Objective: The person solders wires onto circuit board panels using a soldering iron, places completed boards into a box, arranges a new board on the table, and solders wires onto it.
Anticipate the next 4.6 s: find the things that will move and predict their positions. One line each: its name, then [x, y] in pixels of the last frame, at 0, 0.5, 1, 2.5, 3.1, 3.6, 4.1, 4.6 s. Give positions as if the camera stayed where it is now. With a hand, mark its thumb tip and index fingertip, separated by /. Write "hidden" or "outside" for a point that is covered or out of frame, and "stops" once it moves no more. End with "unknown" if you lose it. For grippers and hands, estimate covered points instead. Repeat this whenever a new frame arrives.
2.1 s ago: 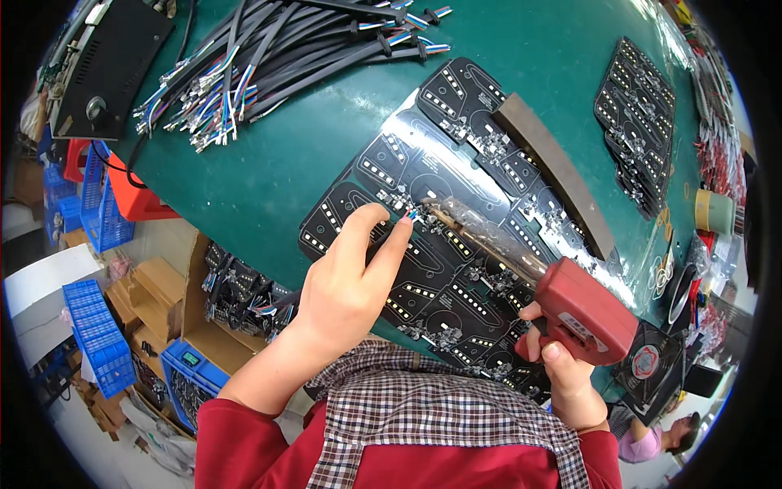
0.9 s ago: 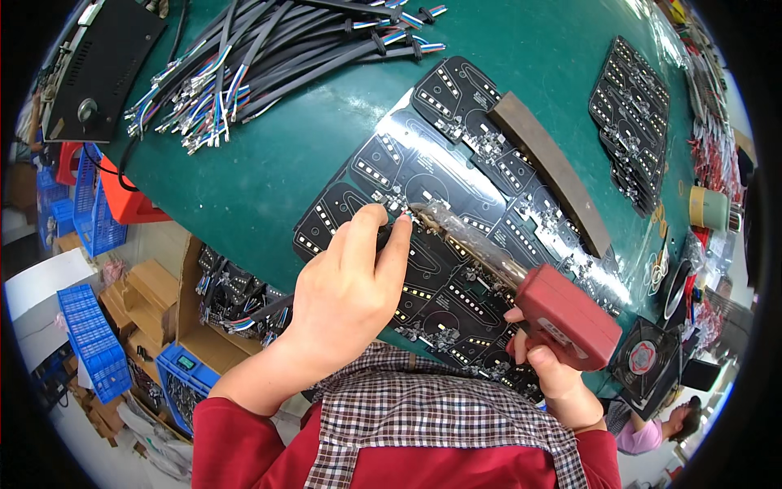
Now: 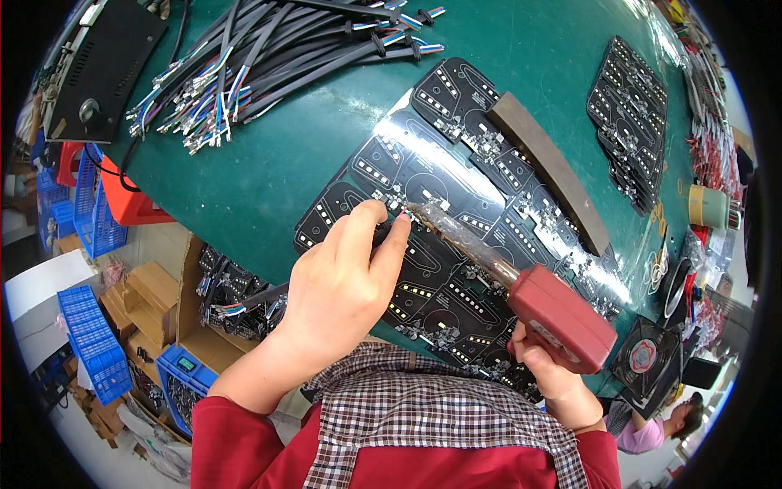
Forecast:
red soldering gun: [550, 311] [550, 313] [563, 312] [552, 324] [546, 332] [537, 328] [659, 281] [662, 224]
black sleeved cable with colored wires: [280, 291] [280, 293] [280, 294] [295, 314] [297, 315] [301, 319] [316, 315] [339, 305]
left hand: [369, 259]/[400, 217] [378, 256]/[400, 222] [381, 255]/[390, 219] [387, 261]/[401, 224] [386, 263]/[402, 223] [389, 265]/[407, 226] [396, 266]/[410, 228] [388, 41]/[400, 13]
right hand: [510, 352]/[510, 317] [506, 356]/[510, 312] [533, 356]/[534, 291] [503, 365]/[508, 324] [493, 373]/[503, 333] [488, 371]/[499, 327] [611, 319]/[636, 265] [639, 259]/[653, 207]

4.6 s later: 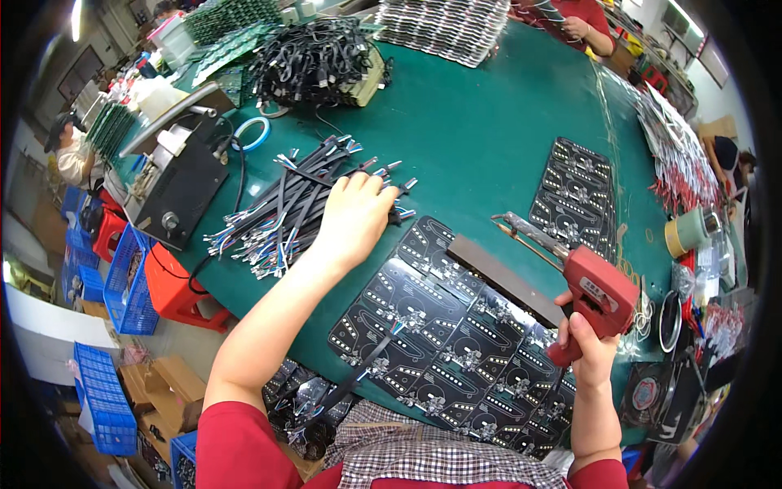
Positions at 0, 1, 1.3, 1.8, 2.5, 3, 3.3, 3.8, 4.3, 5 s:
red soldering gun: [593, 284] [559, 311] [550, 312] [543, 314] [537, 323] [540, 323] [543, 319] [536, 320] [533, 322] [534, 328]
black sleeved cable with colored wires: hidden [341, 289] [337, 305] [343, 298] [339, 297] [338, 300] [337, 310] [336, 307] [333, 297] [329, 314]
left hand: [382, 208]/[388, 188] [416, 293]/[435, 270] [413, 297]/[427, 274] [410, 298]/[429, 275] [415, 296]/[427, 275] stops
right hand: [574, 316]/[585, 274] [538, 346]/[538, 305] [528, 352]/[526, 310] [523, 353]/[523, 310] [513, 358]/[518, 316] [518, 359]/[526, 310] [515, 358]/[522, 309] [513, 358]/[521, 306] [511, 358]/[514, 317] [509, 367]/[515, 322]

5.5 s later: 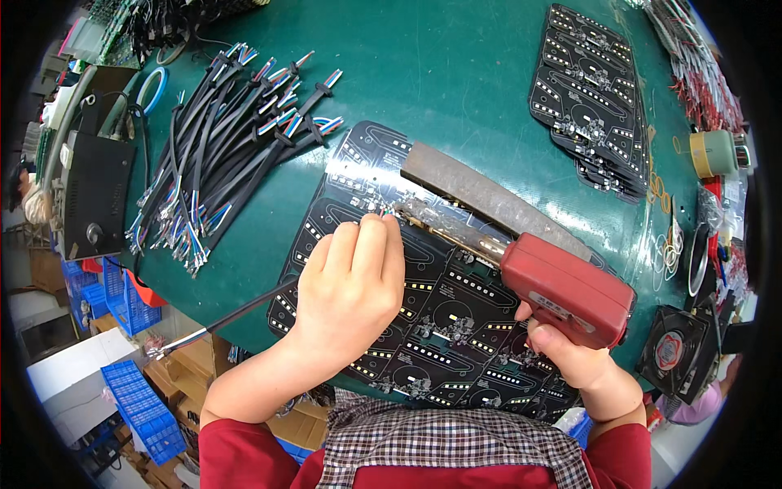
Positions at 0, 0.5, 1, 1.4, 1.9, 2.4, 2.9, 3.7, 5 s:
red soldering gun: [552, 282] [544, 287] [550, 294] [544, 294] [643, 299] [662, 319] [669, 390] [600, 396] [576, 407]
black sleeved cable with colored wires: [265, 297] [266, 298] [269, 298] [283, 307] [290, 329] [291, 300] stops
black sleeved cable with colored wires: hidden hidden hidden hidden hidden [177, 158] [255, 474] [498, 442] [467, 454]
left hand: [376, 257]/[382, 220] [374, 261]/[383, 218] [374, 265]/[389, 218] [380, 248]/[386, 220] [392, 291]/[385, 233] [184, 105]/[175, 95] outside/[225, 354] [502, 455]/[516, 419] [466, 445]/[474, 441]
right hand: [521, 338]/[525, 263] [509, 351]/[514, 282] [513, 350]/[517, 292] [506, 348]/[516, 287] [621, 341]/[633, 278] [637, 352]/[656, 303] [607, 436]/[645, 374] [520, 437]/[575, 380] [509, 451]/[542, 413]

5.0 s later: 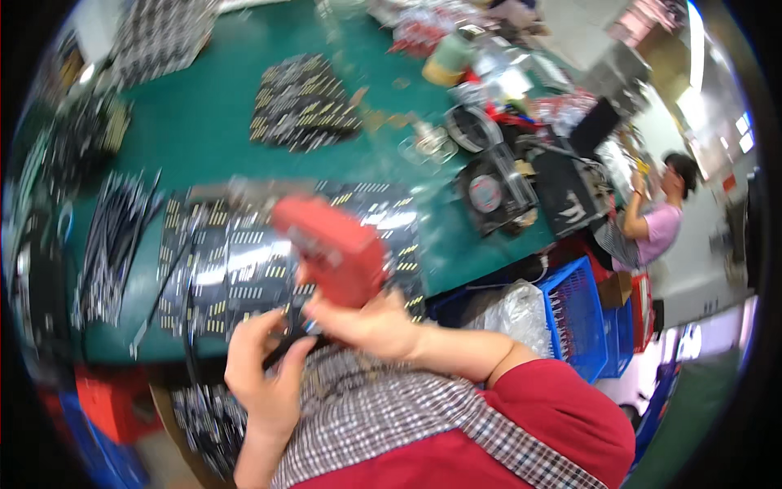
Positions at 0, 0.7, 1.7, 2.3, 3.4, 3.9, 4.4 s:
red soldering gun: [328, 244] [385, 302] [369, 320] [383, 320] [386, 321] [389, 323] [397, 320]
black sleeved cable with colored wires: [286, 333] [231, 425] [233, 418] [233, 417] [240, 423] stops
left hand: [301, 341]/[282, 318] [258, 358]/[245, 342] [261, 364]/[250, 335] [262, 365]/[250, 335] [262, 365]/[251, 335] [262, 354]/[251, 337] [265, 354]/[254, 339]
right hand: [308, 308]/[305, 264] [389, 348]/[361, 304] [366, 353]/[353, 323] [380, 363]/[364, 323] [381, 364]/[365, 325] [384, 367]/[367, 326] [395, 369]/[374, 331]

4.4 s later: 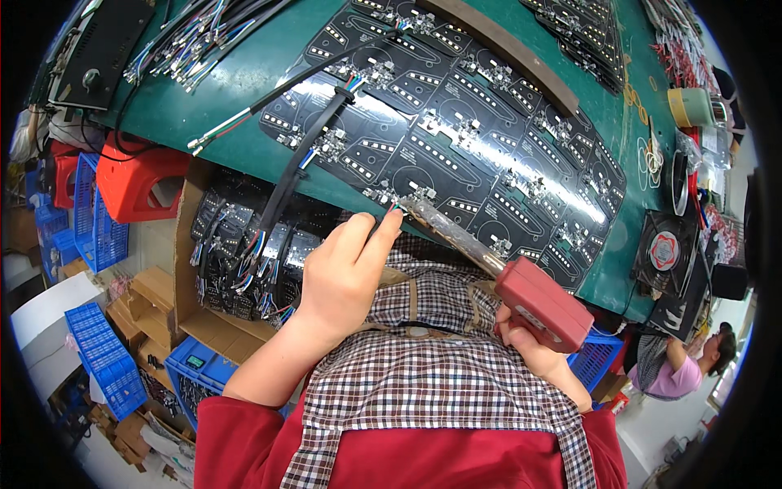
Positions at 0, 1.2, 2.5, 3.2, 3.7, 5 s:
red soldering gun: [534, 296] [551, 299] [542, 301] [535, 302] [546, 306] [534, 302]
black sleeved cable with colored wires: [297, 306] [339, 236] [345, 258] [367, 230] [372, 232] [386, 236]
left hand: [386, 239]/[391, 215] [383, 231]/[391, 215] [391, 232]/[398, 212] [380, 245]/[398, 212] [375, 241]/[399, 214] [394, 219]/[392, 218]
right hand: [494, 339]/[503, 286] [518, 336]/[525, 265] [504, 337]/[501, 300] [491, 340]/[495, 302] [500, 343]/[509, 295] [494, 336]/[500, 298]

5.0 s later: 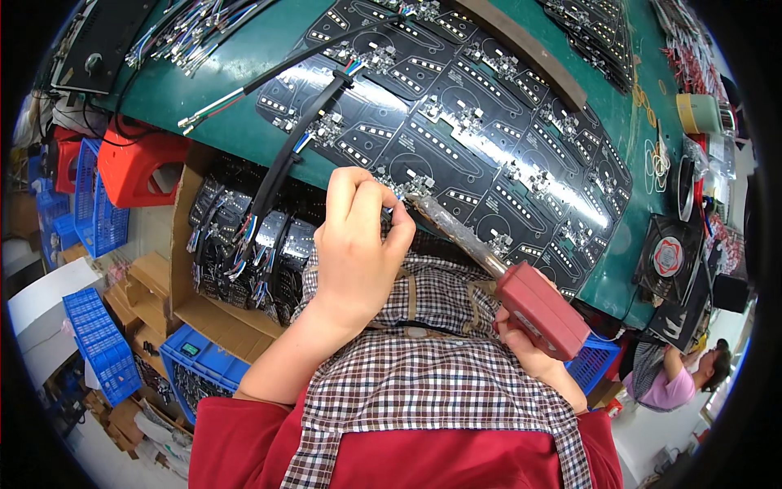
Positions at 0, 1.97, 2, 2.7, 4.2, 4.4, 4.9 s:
red soldering gun: [533, 302] [549, 302] [549, 301] [529, 291] [669, 236] [691, 231] [631, 218]
black sleeved cable with colored wires: [381, 226] [376, 221] [373, 220] hidden [332, 254] [332, 254] hidden
black sleeved cable with colored wires: hidden hidden hidden hidden outside outside [315, 218]
left hand: [391, 209]/[388, 207] [386, 231]/[394, 202] [387, 229]/[393, 201] [376, 241]/[387, 199] outside outside [402, 176]/[430, 142]
right hand: [490, 335]/[498, 295] [498, 333]/[504, 299] [496, 333]/[503, 297] [484, 329]/[500, 277] [653, 259]/[667, 220] [676, 251]/[685, 210] [619, 253]/[604, 195]

